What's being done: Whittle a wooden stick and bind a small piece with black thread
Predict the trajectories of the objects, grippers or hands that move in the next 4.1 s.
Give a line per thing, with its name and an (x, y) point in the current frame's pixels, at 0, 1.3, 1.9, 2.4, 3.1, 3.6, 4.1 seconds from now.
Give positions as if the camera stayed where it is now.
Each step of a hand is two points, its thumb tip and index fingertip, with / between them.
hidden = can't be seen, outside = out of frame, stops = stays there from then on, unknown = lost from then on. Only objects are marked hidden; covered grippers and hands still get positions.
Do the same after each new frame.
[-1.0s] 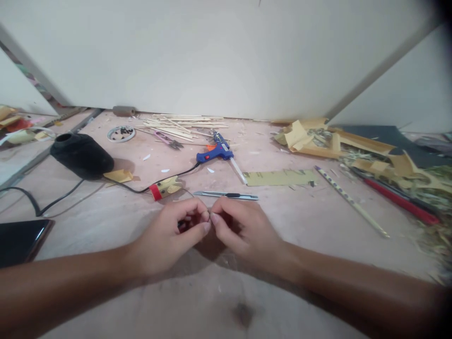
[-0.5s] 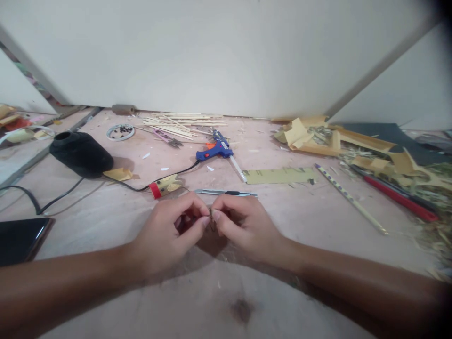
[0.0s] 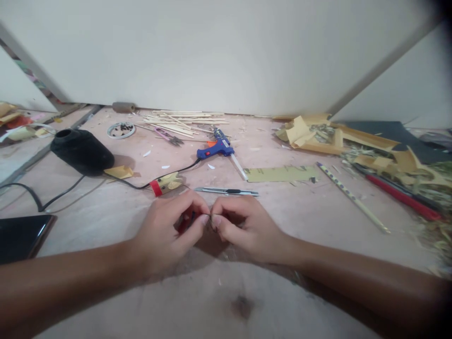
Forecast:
left hand: (202, 215)/(204, 220) (204, 212)/(203, 216) (203, 212)/(208, 214) (205, 212)/(207, 214) (204, 212)/(209, 212) (203, 213)/(206, 216) (200, 205)/(199, 212)
right hand: (217, 221)/(219, 231) (214, 222)/(218, 233) (215, 215)/(216, 228) (214, 214)/(218, 227) (212, 218)/(218, 230) (212, 214)/(219, 228) (209, 215)/(217, 230)

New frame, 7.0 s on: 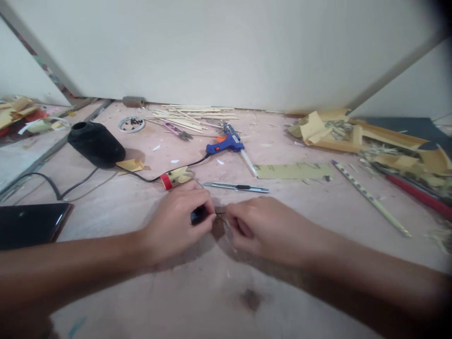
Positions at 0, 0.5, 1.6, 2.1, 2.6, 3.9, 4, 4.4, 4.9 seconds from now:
black thread: (220, 213) (224, 214) (223, 208) (222, 224) (226, 223) (226, 212) (226, 211) stops
left hand: (211, 213)/(212, 220) (210, 210)/(210, 216) (212, 219)/(213, 226) (213, 224)/(212, 231) (210, 230)/(211, 236) (212, 227)/(212, 232) (211, 225)/(212, 230) (209, 223)/(212, 227) (211, 219)/(210, 223)
right hand: (238, 227)/(242, 232) (256, 243)/(256, 248) (231, 232)/(240, 245) (237, 222)/(232, 226) (240, 216)/(241, 224) (244, 199)/(241, 207) (244, 198)/(241, 206) (240, 205)/(239, 207) (227, 220)/(229, 214)

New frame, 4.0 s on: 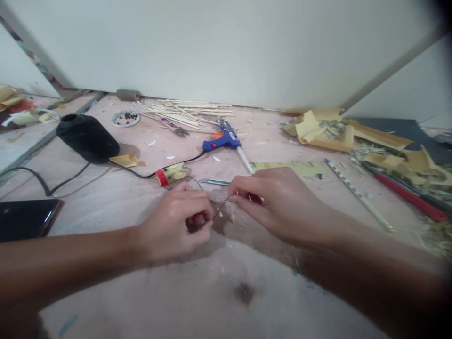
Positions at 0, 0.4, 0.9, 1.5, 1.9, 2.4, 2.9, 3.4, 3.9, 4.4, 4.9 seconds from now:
small wooden piece: (212, 222) (216, 214) (215, 213) (217, 217) (217, 210) (219, 214) (218, 212) (220, 210) (219, 213) stops
black thread: (221, 207) (221, 204) (222, 205) (217, 195) (216, 195) (220, 203) (217, 203) (216, 203) (213, 200) stops
left hand: (206, 221)/(207, 226) (204, 219)/(207, 224) (207, 216)/(206, 219) (205, 210)/(203, 217) (209, 212)/(205, 219) (219, 226)/(215, 216) (218, 220)/(211, 219) (220, 216)/(214, 223) (216, 216)/(213, 223) (214, 217)/(219, 223) (215, 217)/(219, 225)
right hand: (239, 195)/(237, 202) (236, 202)/(234, 204) (222, 217)/(224, 210) (215, 226)/(222, 222) (221, 214)/(225, 223) (224, 217)/(227, 229) (224, 216)/(229, 227) (221, 211)/(233, 229) (222, 219)/(239, 231) stops

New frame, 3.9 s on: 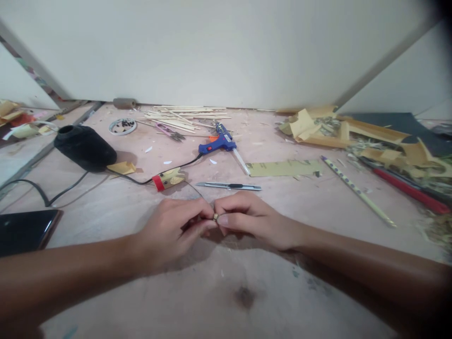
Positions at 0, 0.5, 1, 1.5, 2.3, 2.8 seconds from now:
left hand: (212, 220)/(210, 227) (210, 220)/(215, 226) (212, 221)/(216, 228) (214, 215)/(205, 227) (214, 213)/(209, 227) (213, 211)/(211, 223)
right hand: (218, 222)/(236, 233) (219, 221)/(235, 235) (221, 223)/(236, 235) (221, 207)/(241, 224) (222, 204)/(245, 220) (218, 201)/(225, 219)

